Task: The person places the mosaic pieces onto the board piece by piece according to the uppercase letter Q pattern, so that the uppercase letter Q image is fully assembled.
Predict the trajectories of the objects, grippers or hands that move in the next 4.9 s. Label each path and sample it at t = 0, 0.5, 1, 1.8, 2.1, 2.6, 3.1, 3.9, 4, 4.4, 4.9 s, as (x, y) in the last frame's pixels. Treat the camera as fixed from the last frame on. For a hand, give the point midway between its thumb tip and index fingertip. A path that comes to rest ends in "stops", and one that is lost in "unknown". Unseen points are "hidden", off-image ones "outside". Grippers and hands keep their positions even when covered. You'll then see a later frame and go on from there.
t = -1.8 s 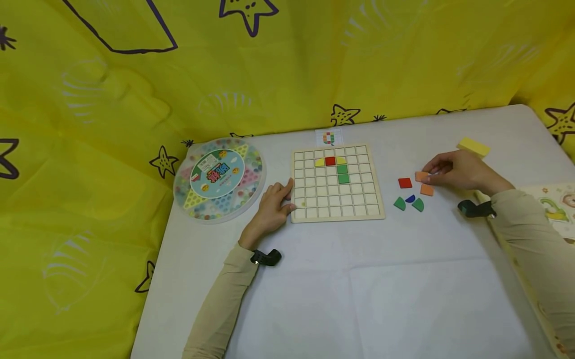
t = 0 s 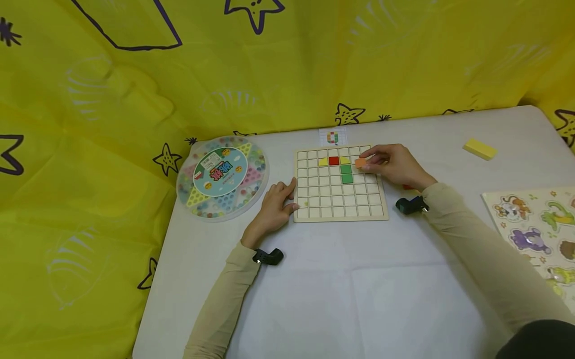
orange square tile: (361, 163) (342, 163) (330, 166) (325, 170) stops
right hand: (368, 163) (348, 164) (337, 167) (332, 169) (333, 170) (331, 170) (332, 170) (397, 171) (407, 174) (434, 187) (437, 194)

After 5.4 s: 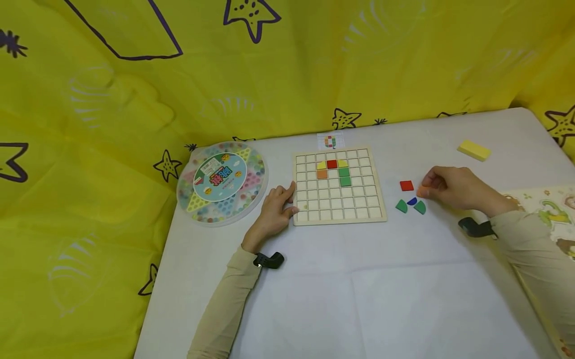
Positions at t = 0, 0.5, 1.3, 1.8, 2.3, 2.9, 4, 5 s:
orange square tile: (423, 190) (400, 182) (348, 181) (331, 181) (324, 182) stops
right hand: (428, 190) (403, 181) (355, 181) (338, 183) (329, 184) (330, 184) (357, 180) (405, 205)

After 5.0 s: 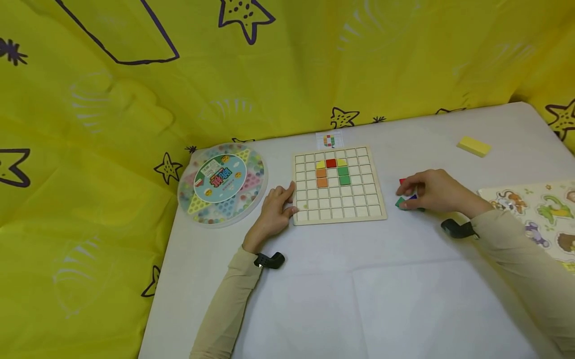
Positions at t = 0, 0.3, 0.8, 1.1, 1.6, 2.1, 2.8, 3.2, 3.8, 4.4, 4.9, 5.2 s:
green quarter-circle tile: (401, 202) (401, 205) (401, 202) (401, 198) (394, 188) (379, 184) (352, 185) (336, 189) (325, 191) stops
right hand: (404, 203) (405, 202) (405, 206) (404, 202) (399, 190) (386, 186) (360, 188) (343, 191) (332, 195) stops

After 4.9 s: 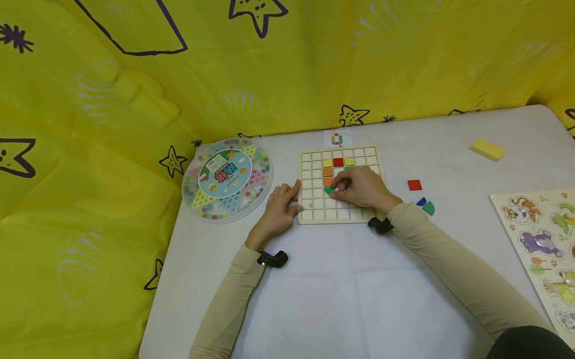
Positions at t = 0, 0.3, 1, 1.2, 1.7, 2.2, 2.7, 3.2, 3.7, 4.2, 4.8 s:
red square tile: (414, 184) (414, 184) (414, 184) (414, 184) (414, 184) (416, 185) (411, 181) (391, 183) (369, 182) (353, 186) (343, 189)
right hand: (338, 193) (338, 193) (357, 185) (377, 178) (415, 181) (424, 187) (418, 181) (396, 182) (376, 185) (361, 190) (350, 192)

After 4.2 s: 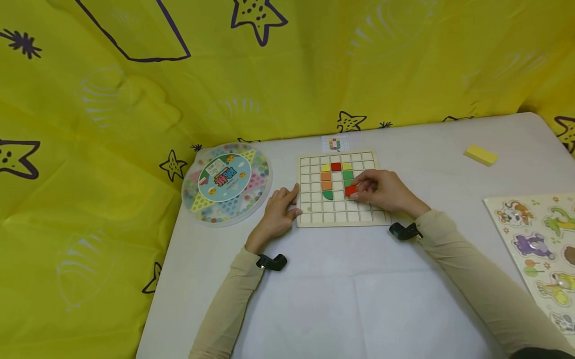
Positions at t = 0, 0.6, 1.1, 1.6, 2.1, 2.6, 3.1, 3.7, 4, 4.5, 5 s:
red square tile: (350, 189) (341, 193) stops
green quarter-circle tile: (425, 211) (425, 211) (425, 211) (425, 211) (425, 211) (425, 211) (425, 209) (427, 208) (423, 202) (396, 191) (363, 191)
right hand: (358, 193) (348, 196) (347, 196) (354, 194) (399, 191) (428, 203) (431, 212) (432, 211) (426, 206) (401, 192) (369, 191)

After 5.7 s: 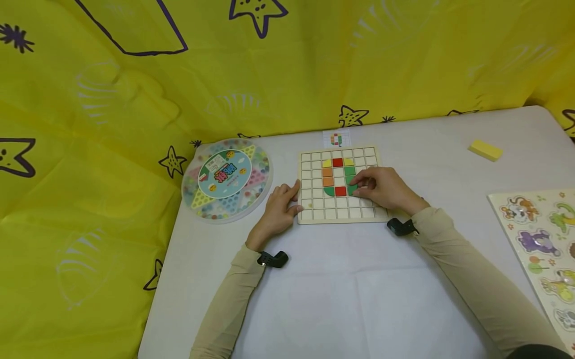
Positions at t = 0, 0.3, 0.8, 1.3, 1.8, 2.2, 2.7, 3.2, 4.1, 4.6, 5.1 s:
blue semicircle tile: (420, 202) (420, 202) (420, 202) (420, 202) (420, 203) (416, 197) (385, 194) (363, 199) (352, 203) stops
right hand: (358, 190) (358, 190) (364, 186) (416, 184) (427, 205) (422, 201) (391, 198) (372, 201) (361, 206) stops

